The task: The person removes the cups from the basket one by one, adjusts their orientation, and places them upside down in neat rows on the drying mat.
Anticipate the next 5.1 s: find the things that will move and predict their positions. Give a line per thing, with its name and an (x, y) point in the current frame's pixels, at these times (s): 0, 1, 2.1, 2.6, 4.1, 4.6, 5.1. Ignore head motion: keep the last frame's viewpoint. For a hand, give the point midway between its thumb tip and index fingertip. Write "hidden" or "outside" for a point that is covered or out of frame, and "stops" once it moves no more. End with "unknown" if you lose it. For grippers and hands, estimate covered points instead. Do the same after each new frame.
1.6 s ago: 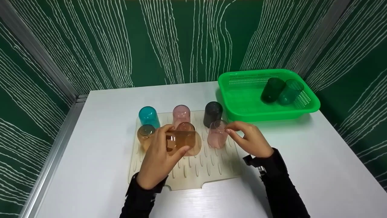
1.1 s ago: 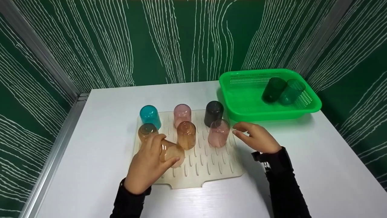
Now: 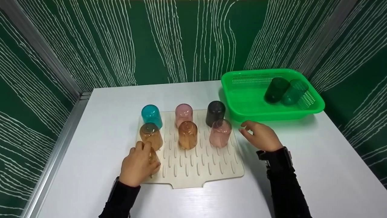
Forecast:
amber translucent cup: (151, 163) hidden (146, 158) stops
dark gray translucent cup: (277, 90) (277, 90) (277, 90) hidden (275, 90) (273, 91) (272, 98)
left hand: (163, 154) (178, 139) (193, 135) (190, 132) (192, 136) stops
right hand: (248, 128) (249, 123) (250, 114) (264, 83) (275, 88) (282, 93) (283, 95)

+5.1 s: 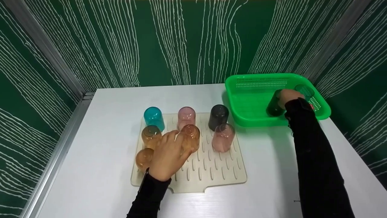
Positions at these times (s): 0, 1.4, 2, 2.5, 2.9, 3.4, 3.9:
dark gray translucent cup: (277, 103) (232, 118) (209, 134) (204, 138) (202, 139) (192, 139) (194, 155)
left hand: (196, 141) (198, 139) (204, 130) (208, 132) (205, 133) (196, 133) (211, 151)
right hand: (288, 100) (254, 121) (232, 137) (226, 142) (229, 144) (250, 127) (255, 125)

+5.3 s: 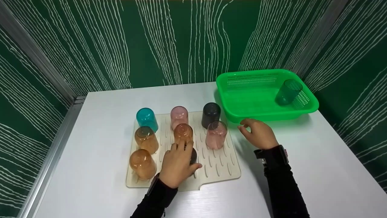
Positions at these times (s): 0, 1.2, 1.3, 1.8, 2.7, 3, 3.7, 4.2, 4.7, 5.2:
teal translucent cup: (288, 92) (288, 92) (288, 92) (288, 92) (283, 94) (280, 98) (259, 93) (228, 113) (215, 125) (200, 141)
left hand: (204, 153) (191, 140) (191, 140) (191, 140) (192, 141) (192, 141) (194, 141) (195, 142) (194, 132) (197, 130)
right hand: (247, 125) (282, 80) (285, 79) (287, 91) (296, 101) (293, 98) (272, 96) (248, 116) (236, 129) (224, 144)

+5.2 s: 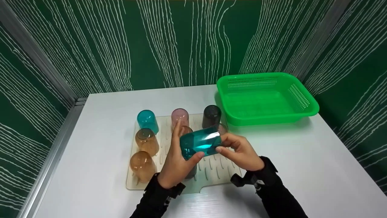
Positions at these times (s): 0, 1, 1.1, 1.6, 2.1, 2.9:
teal translucent cup: (201, 143) (207, 149) (210, 151) (218, 158) (225, 160) hidden
left hand: (198, 133) (211, 145) (215, 148) (228, 154) (238, 157) unknown
right hand: (224, 146) (243, 134) (247, 131) (252, 128) (251, 131) unknown

